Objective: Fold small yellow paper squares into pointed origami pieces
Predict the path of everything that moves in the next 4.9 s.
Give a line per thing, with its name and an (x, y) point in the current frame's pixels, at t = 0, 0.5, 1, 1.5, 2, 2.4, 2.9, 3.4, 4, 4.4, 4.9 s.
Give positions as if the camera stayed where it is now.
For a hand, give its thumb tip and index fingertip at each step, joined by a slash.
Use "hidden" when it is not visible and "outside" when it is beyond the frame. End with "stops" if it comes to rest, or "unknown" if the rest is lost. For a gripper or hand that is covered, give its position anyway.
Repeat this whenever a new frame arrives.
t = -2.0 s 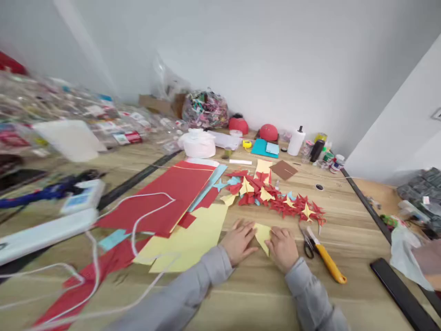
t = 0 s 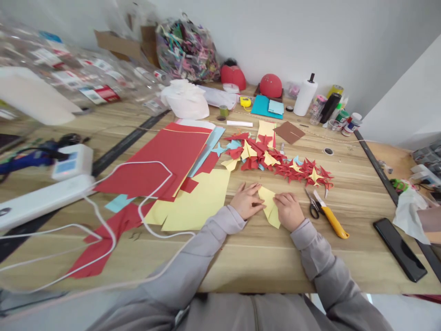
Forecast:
small folded yellow paper: (270, 205) (269, 204) (269, 206) (271, 205) (272, 204) (268, 200) (265, 191) (265, 191) (272, 198) stops
left hand: (264, 207)/(264, 203) (263, 199)/(262, 189) (266, 206)/(264, 188) (266, 206)/(263, 190) (267, 206)/(262, 189) (266, 206)/(262, 189) (261, 208)/(262, 189) (260, 210)/(263, 190) (264, 199)/(263, 188) (266, 205)/(265, 195) (264, 203)/(262, 193)
right hand: (278, 205)/(271, 200) (278, 205)/(271, 200) (277, 206)/(271, 200) (282, 206)/(275, 201) (282, 205)/(277, 200) (267, 210)/(268, 203) (254, 210)/(260, 197) (255, 214)/(260, 197) (257, 231)/(262, 214) (255, 234)/(262, 217) (257, 234)/(264, 221)

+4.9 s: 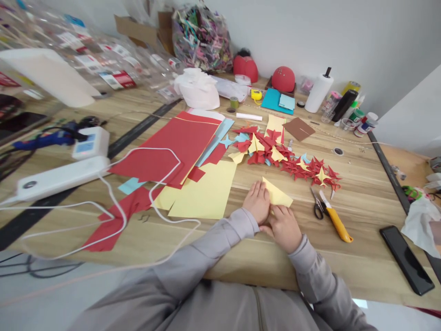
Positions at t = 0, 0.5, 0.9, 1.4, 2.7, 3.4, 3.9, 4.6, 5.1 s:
small folded yellow paper: (276, 194) (277, 196) (276, 195) (275, 187) (275, 208) (273, 209) (274, 207) (272, 199) (271, 200)
left hand: (268, 199)/(267, 188) (261, 187)/(266, 179) (266, 202)/(269, 197) (269, 204)/(273, 197) (269, 206)/(272, 199) (272, 190)/(275, 181) (270, 197)/(271, 193) (274, 213)/(270, 211) (276, 218)/(268, 219)
right hand: (259, 229)/(266, 217) (258, 228)/(264, 212) (261, 224)/(264, 210) (270, 201)/(270, 190) (268, 175)/(271, 173) (274, 185)/(271, 177) (275, 185)/(271, 174) stops

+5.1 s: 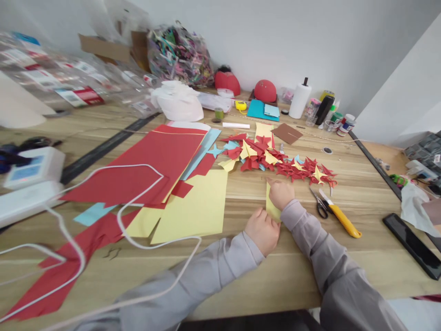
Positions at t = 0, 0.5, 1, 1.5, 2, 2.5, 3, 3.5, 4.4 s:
small folded yellow paper: (271, 205) (271, 204) (272, 204) (266, 198) (264, 203) (265, 198) (266, 202) stops
left hand: (281, 224)/(272, 227) (278, 221)/(272, 222) (276, 223)/(271, 224) (261, 197)/(263, 191) (263, 197)/(266, 189) (263, 194)/(265, 183) stops
right hand: (274, 188)/(267, 178) (273, 189)/(267, 177) (270, 191)/(266, 183) (266, 211)/(263, 210) (265, 213)/(263, 202) (264, 214)/(264, 205) (261, 214)/(265, 199) (270, 218)/(275, 217) (273, 213)/(280, 212)

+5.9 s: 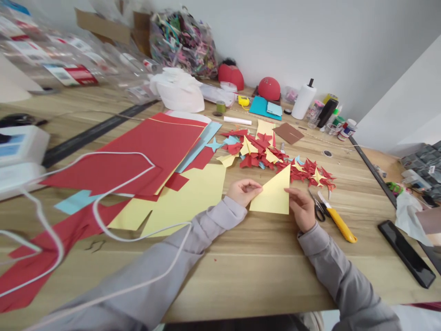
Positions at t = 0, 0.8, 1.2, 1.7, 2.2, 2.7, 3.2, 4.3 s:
small folded yellow paper: (275, 195) (279, 196) (282, 185) (281, 188) stops
left hand: (264, 189)/(261, 188) (268, 203)/(271, 193) (270, 198)/(270, 195) (274, 199)/(271, 192) (273, 193)/(267, 189) (277, 200)/(270, 194) (275, 196)/(273, 194) (271, 192)/(270, 191)

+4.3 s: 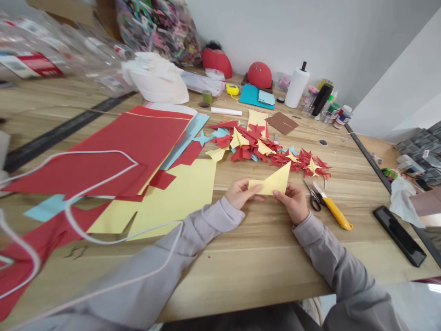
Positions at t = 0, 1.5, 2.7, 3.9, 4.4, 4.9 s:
small folded yellow paper: (274, 182) (259, 208) (267, 190) (274, 195) (272, 189) (271, 189)
left hand: (263, 185)/(263, 184) (261, 182)/(257, 185) (274, 211)/(273, 197) (275, 205)/(269, 202) (273, 197)/(268, 197) (273, 198)/(267, 196)
right hand: (274, 194)/(277, 191) (266, 208)/(268, 211) (270, 200)/(273, 203) (279, 189)/(279, 193) stops

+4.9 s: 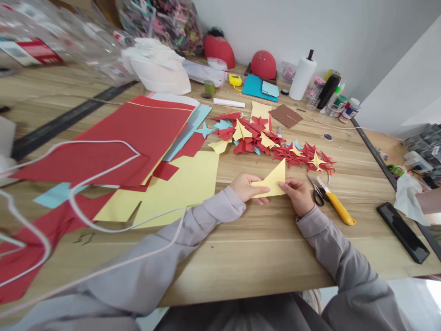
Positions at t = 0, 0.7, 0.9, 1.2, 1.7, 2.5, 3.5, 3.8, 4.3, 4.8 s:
small folded yellow paper: (274, 182) (276, 178) (278, 177) (279, 176) (280, 175) (281, 172) (281, 172) (275, 178) stops
left hand: (276, 191)/(269, 189) (275, 187)/(268, 180) (275, 190)/(268, 177) (274, 187)/(267, 177) (270, 181)/(268, 177) (270, 182)/(258, 168) (263, 175)/(258, 167) (276, 190)/(264, 173) (276, 190)/(269, 183) (275, 189)/(269, 185)
right hand: (280, 184)/(279, 187) (284, 180)/(283, 182) (286, 179)/(286, 181) (287, 177)/(286, 180) (288, 176)/(288, 178) (290, 175)/(289, 178) (289, 175)/(290, 178) (284, 180)/(283, 183) (282, 181)/(281, 184) (273, 193)/(272, 183)

